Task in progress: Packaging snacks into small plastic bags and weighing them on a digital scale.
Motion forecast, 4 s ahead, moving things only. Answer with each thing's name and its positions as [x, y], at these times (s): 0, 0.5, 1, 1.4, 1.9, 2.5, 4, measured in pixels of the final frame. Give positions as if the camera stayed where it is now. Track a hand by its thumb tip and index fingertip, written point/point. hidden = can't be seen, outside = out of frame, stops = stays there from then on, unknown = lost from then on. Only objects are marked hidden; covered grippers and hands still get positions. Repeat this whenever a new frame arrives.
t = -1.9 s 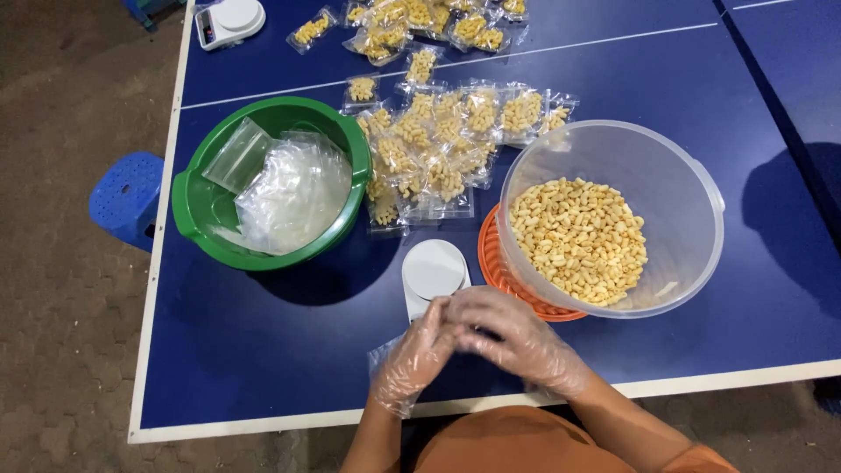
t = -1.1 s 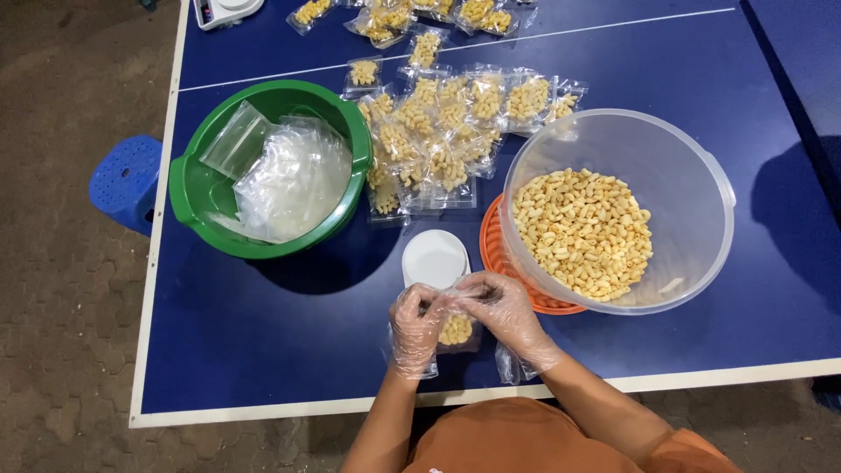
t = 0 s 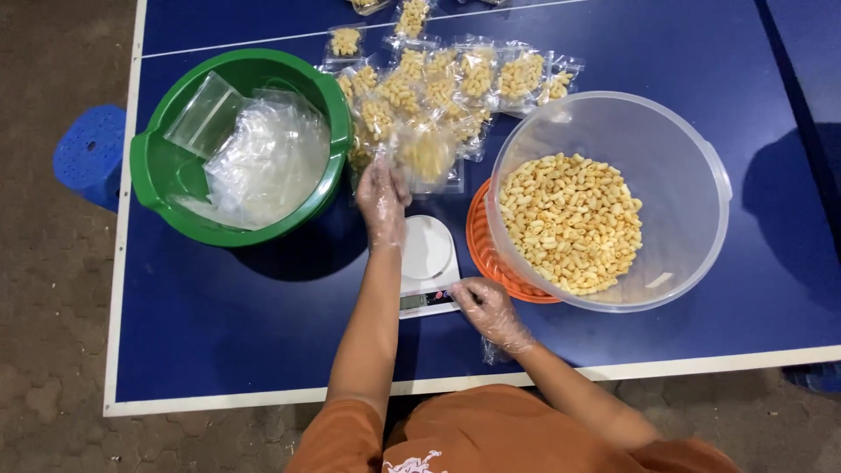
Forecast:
small clear bag filled with snacks: [424, 154] [403, 115] stops
small clear plastic zip bag: hidden hidden hidden hidden [257, 128] [254, 94] [452, 324]
left hand: [382, 159]/[390, 161] [396, 144]/[395, 144] [346, 146]/[339, 132] [298, 179]/[273, 157] [279, 154]/[264, 137] [230, 118]/[227, 103] [449, 332]/[467, 297]
right hand: [449, 287]/[449, 289] [449, 289]/[451, 295] [447, 291]/[449, 293] [445, 287]/[448, 290] [448, 286]/[449, 291] [446, 289]/[448, 291] [437, 344]/[469, 274]

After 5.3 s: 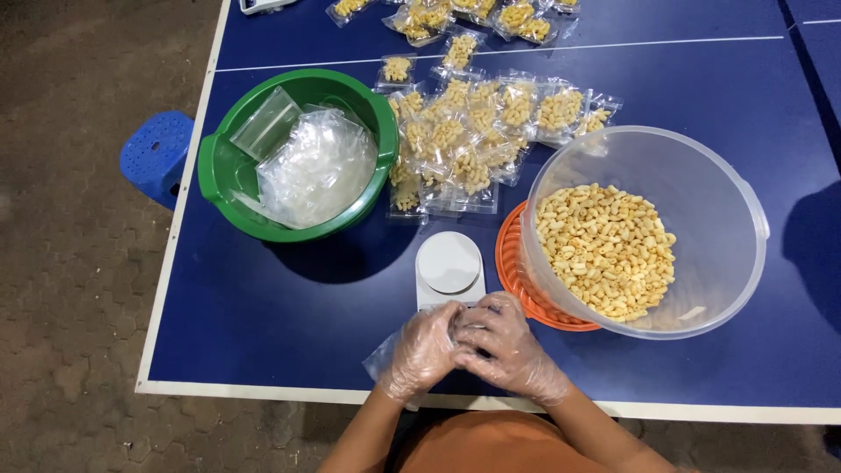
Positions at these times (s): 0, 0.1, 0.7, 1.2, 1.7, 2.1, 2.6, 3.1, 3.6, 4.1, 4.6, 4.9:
small clear plastic zip bag: [457, 328] [466, 335] [420, 303] [426, 216] [431, 205] [435, 205] [443, 218] [447, 219] stops
left hand: [473, 337]/[469, 326] [476, 343]/[472, 329] [448, 323]/[437, 307] [455, 235]/[433, 186] [456, 212]/[449, 186] [456, 210]/[454, 191] [473, 224]/[461, 213] [478, 220]/[466, 200] [477, 222]/[471, 194] [485, 228]/[479, 204] [483, 222]/[478, 199] [481, 221]/[481, 205]
right hand: [455, 354]/[455, 337] [452, 368]/[455, 351] [506, 361]/[489, 333] [586, 309]/[575, 273] [586, 281]/[602, 284] [582, 283]/[602, 292] [569, 251]/[576, 264] [473, 212]/[449, 187] [460, 217]/[436, 184] [504, 236]/[441, 184] [454, 208]/[444, 177] [483, 221]/[432, 183]

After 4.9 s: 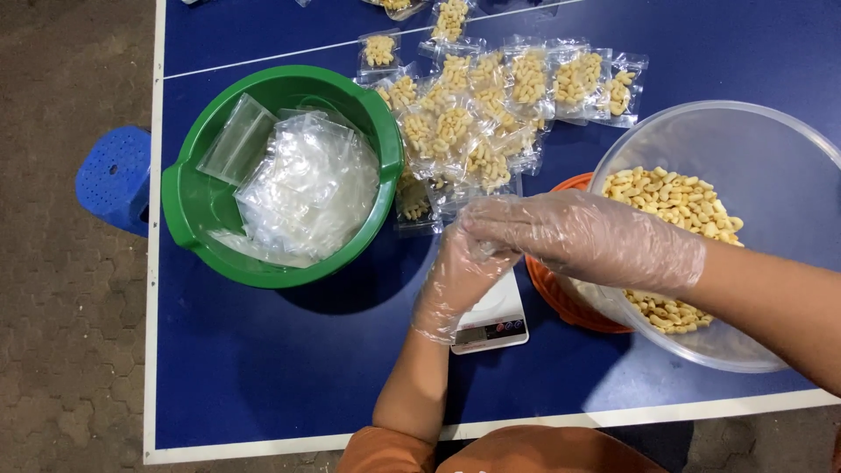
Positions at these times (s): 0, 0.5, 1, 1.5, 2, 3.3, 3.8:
left hand: [527, 243]/[522, 221] [526, 264]/[519, 217] [534, 260]/[526, 224] [530, 253]/[513, 226] stops
right hand: [532, 245]/[465, 209] [524, 251]/[457, 239] [538, 241]/[500, 200] [688, 219]/[741, 232] [675, 227]/[708, 237] [509, 254]/[491, 244] [516, 257]/[477, 238]

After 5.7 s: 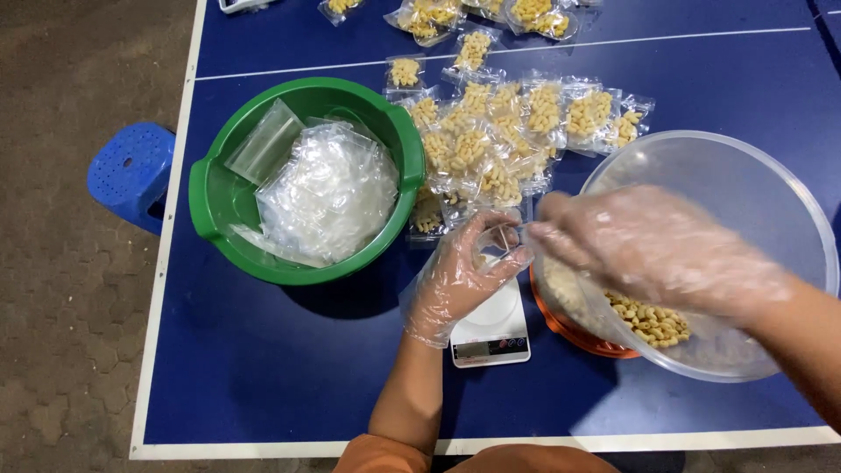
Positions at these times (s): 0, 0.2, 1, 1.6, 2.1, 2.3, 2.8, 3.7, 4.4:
small clear plastic zip bag: [495, 250] [492, 258] [494, 267] [494, 266] [493, 261] [496, 252] [485, 245] [456, 243] [484, 269]
left hand: [524, 252]/[517, 221] [529, 261]/[517, 223] [528, 275]/[527, 250] [526, 279]/[523, 243] [535, 271]/[528, 242] [532, 266]/[524, 240] [519, 251]/[507, 220] [499, 244]/[478, 229] [521, 293]/[519, 254]
right hand: [594, 243]/[589, 193] [525, 256]/[531, 236] [504, 274]/[523, 261] [490, 268]/[499, 248] [505, 247]/[512, 241] [508, 235]/[495, 232] [508, 239]/[476, 186] [479, 312]/[472, 300] [611, 255]/[602, 237]

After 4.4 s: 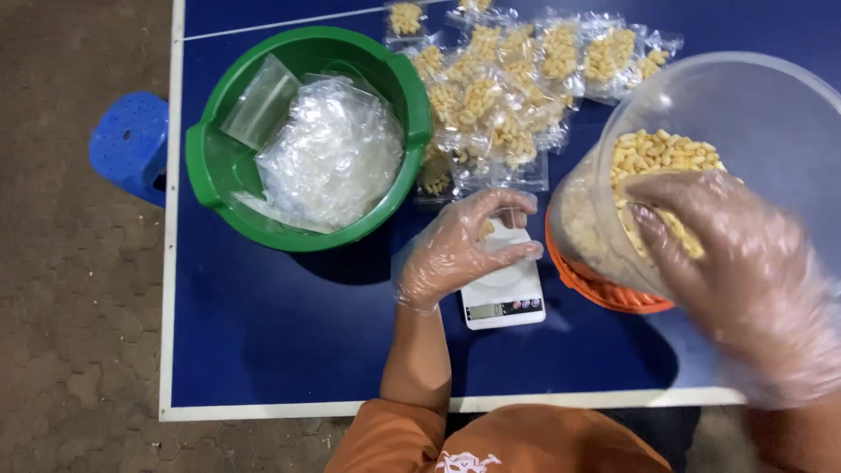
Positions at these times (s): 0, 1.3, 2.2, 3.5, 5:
small clear plastic zip bag: [499, 229] [497, 220] [522, 227] [511, 228] [487, 215]
left hand: [539, 253]/[537, 212] [530, 238]/[530, 206] [556, 245]/[552, 214] [540, 239]/[542, 207] [521, 223]/[516, 188]
right hand: [639, 210]/[630, 190] [640, 130]/[653, 169] [539, 224]/[547, 222] [511, 236]/[542, 223] [507, 218]/[543, 215]

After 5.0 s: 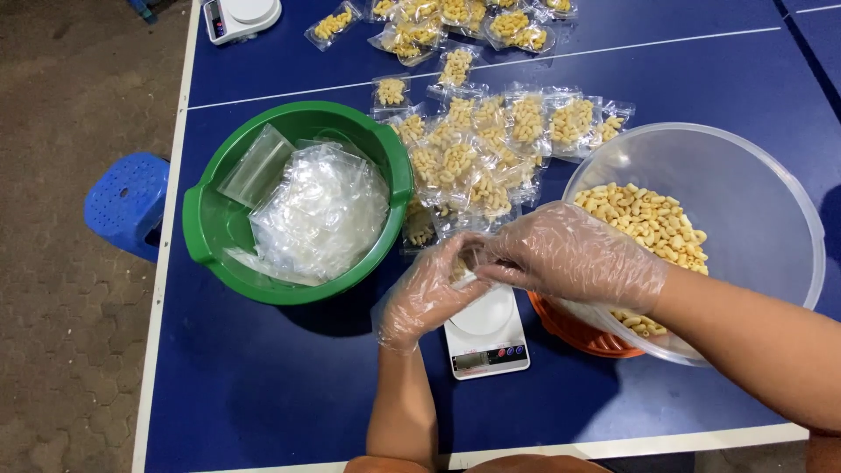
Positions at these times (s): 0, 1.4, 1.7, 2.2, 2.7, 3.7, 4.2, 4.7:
small clear plastic zip bag: [464, 267] [443, 258] [451, 260] [457, 264] [491, 279] [477, 267] [467, 262] [458, 260]
left hand: [496, 274]/[489, 241] [473, 263]/[460, 233] [480, 266]/[468, 236] [487, 272]/[479, 241] [525, 293]/[520, 253] [510, 272]/[507, 251] [501, 276]/[497, 248] [493, 269]/[487, 236]
right hand: [482, 270]/[515, 266] [604, 279]/[589, 263] [597, 285]/[600, 253] [582, 211]/[595, 212] [514, 280]/[514, 279] [507, 266]/[500, 263] [479, 231]/[492, 259] [497, 228]/[488, 225]

